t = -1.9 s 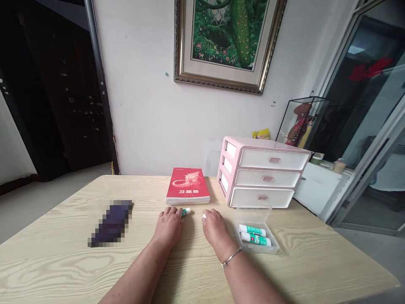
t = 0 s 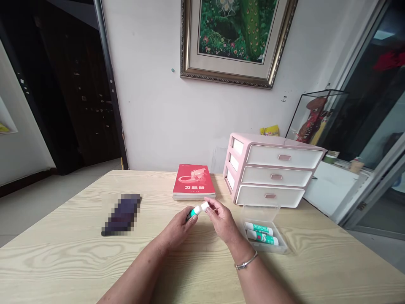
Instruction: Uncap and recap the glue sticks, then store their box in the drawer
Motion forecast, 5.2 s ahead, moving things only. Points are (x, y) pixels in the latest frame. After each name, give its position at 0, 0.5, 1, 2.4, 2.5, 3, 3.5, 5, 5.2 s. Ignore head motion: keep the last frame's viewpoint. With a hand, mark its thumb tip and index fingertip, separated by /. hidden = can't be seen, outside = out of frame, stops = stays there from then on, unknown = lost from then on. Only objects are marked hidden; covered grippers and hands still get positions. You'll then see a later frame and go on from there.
green and white glue stick: (193, 213) (194, 215) (195, 217) (199, 217) (200, 218) (184, 219) (187, 219) hidden (273, 258)
white glue stick cap: (204, 206) (201, 209) (201, 212) (203, 215) (204, 215) hidden hidden hidden hidden
left hand: (198, 215)/(196, 218) (199, 217)/(199, 219) (199, 219)/(201, 219) (197, 222)/(200, 218) (200, 222)/(201, 217) (188, 203)/(186, 221) (186, 207)/(184, 224) (191, 214)/(192, 212) (194, 215)/(193, 216)
right hand: (208, 206)/(204, 198) (205, 210)/(200, 202) (201, 212)/(200, 208) (203, 207)/(205, 218) (204, 207)/(206, 217) (207, 206)/(204, 215) (195, 217)/(194, 216) unknown

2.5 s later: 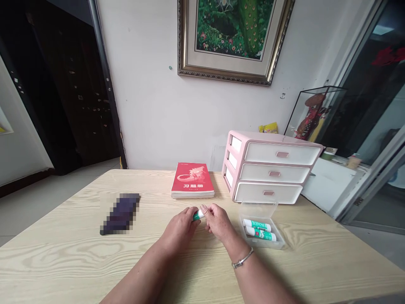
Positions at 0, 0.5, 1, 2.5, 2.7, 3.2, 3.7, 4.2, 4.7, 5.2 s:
green and white glue stick: (197, 215) (181, 216) (185, 216) hidden (270, 253) (270, 253) (270, 253) hidden hidden hidden
clear plastic box: (261, 231) (261, 231) (261, 231) (261, 231) (261, 231) (251, 237) (224, 261) (223, 258) (222, 259) (220, 257)
left hand: (198, 220)/(200, 215) (186, 201)/(184, 219) (184, 205)/(182, 222) (190, 212)/(190, 210) (192, 213)/(191, 214) (198, 222)/(197, 220) (210, 253)/(202, 222) (210, 287)/(211, 250) (210, 280)/(211, 251) (207, 271)/(210, 249)
right hand: (202, 204)/(204, 215) (205, 203)/(202, 213) (194, 215)/(192, 214) unknown

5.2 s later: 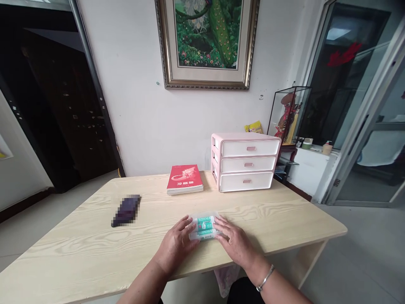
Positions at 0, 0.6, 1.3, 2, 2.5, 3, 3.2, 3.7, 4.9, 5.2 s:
clear plastic box: (204, 227) (205, 225) (207, 223) (211, 214) (248, 174) (245, 187) (248, 189) hidden hidden hidden
white drawer with pink handle: (247, 182) (247, 182) (247, 182) (251, 188) (259, 199) (260, 201) (261, 199) (253, 190) (246, 180) (246, 180)
left hand: (196, 239)/(197, 224) (195, 236)/(198, 225) (198, 236)/(207, 212) (209, 225)/(208, 203) (250, 182)/(241, 168) (246, 193)/(243, 183) (246, 185)/(245, 180) (186, 208)/(187, 208) (177, 194)/(179, 191) (164, 169)/(170, 171)
right hand: (218, 234)/(211, 224) (220, 229)/(215, 220) (248, 181)/(246, 184) (250, 184)/(250, 189) (260, 195)/(256, 200) (262, 196)/(256, 201) (262, 195)/(257, 200) (251, 182)/(251, 189) (196, 186)/(195, 186) (182, 170)/(178, 170)

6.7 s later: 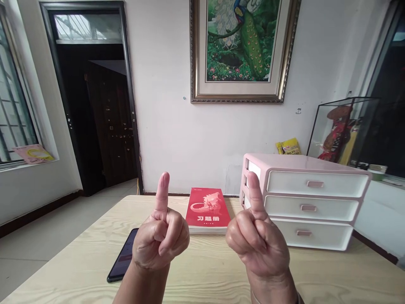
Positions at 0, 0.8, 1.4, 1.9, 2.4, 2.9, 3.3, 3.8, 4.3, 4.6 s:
white drawer with pink handle: (305, 234) (305, 234) (305, 234) (305, 234) (305, 234) (303, 235) (303, 235) (315, 248) (341, 279) (345, 282)
left hand: (174, 232)/(167, 175) (172, 229)/(165, 175) (182, 216)/(179, 176) (203, 254)/(207, 244) (216, 277)/(223, 278) (216, 275)/(222, 278) (216, 275)/(222, 279) (216, 276)/(222, 282) (215, 278)/(222, 284) (236, 261)/(239, 263)
right hand: (254, 217)/(248, 176) (255, 215)/(250, 176) (236, 203)/(235, 177) (253, 241)/(254, 235) (303, 233)/(301, 241) (299, 226)/(297, 234) (298, 229)/(297, 234) (309, 242)/(311, 249) (333, 268)/(332, 276) (342, 274)/(333, 279)

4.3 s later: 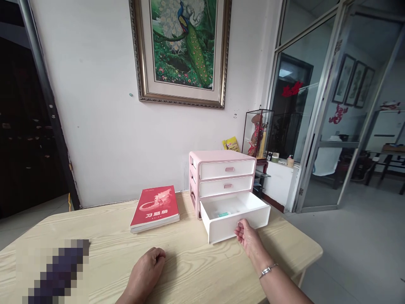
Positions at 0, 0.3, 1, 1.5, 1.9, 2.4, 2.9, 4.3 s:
clear plastic box: (225, 213) (225, 213) (226, 213) (227, 208) (224, 204) (200, 215) (170, 272) (185, 252)
white drawer with pink handle: (240, 224) (241, 224) (241, 223) (242, 222) (241, 223) (238, 220) (228, 205) (225, 206)
left hand: (159, 257)/(166, 260) (174, 236)/(178, 237) (219, 221)/(223, 209) (224, 218)/(224, 198) (223, 210)/(218, 195) (190, 226)/(193, 204) (153, 295)/(165, 254) (179, 272)/(181, 245)
right hand: (238, 219)/(238, 224) (240, 220)/(237, 225) (243, 220)/(237, 225) (243, 219)/(237, 225) (243, 220)/(238, 225) (235, 217)/(234, 222) (224, 202)/(224, 208) (200, 255)/(200, 259)

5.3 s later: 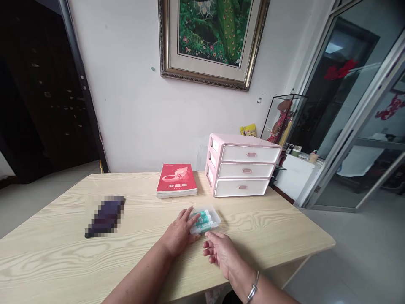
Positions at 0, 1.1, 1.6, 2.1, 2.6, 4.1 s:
clear plastic box: (203, 221) (206, 222) (206, 221) (204, 222) (203, 225) (198, 232)
left hand: (198, 236)/(200, 215) (198, 241)/(201, 215) (197, 244)/(202, 216) (202, 232)/(200, 215) (195, 220)/(195, 215) (187, 211)/(187, 217)
right hand: (206, 230)/(206, 235) (199, 231)/(200, 235) (198, 229)/(201, 233) (206, 228)/(207, 235) (215, 236)/(211, 224) (204, 223)/(199, 214)

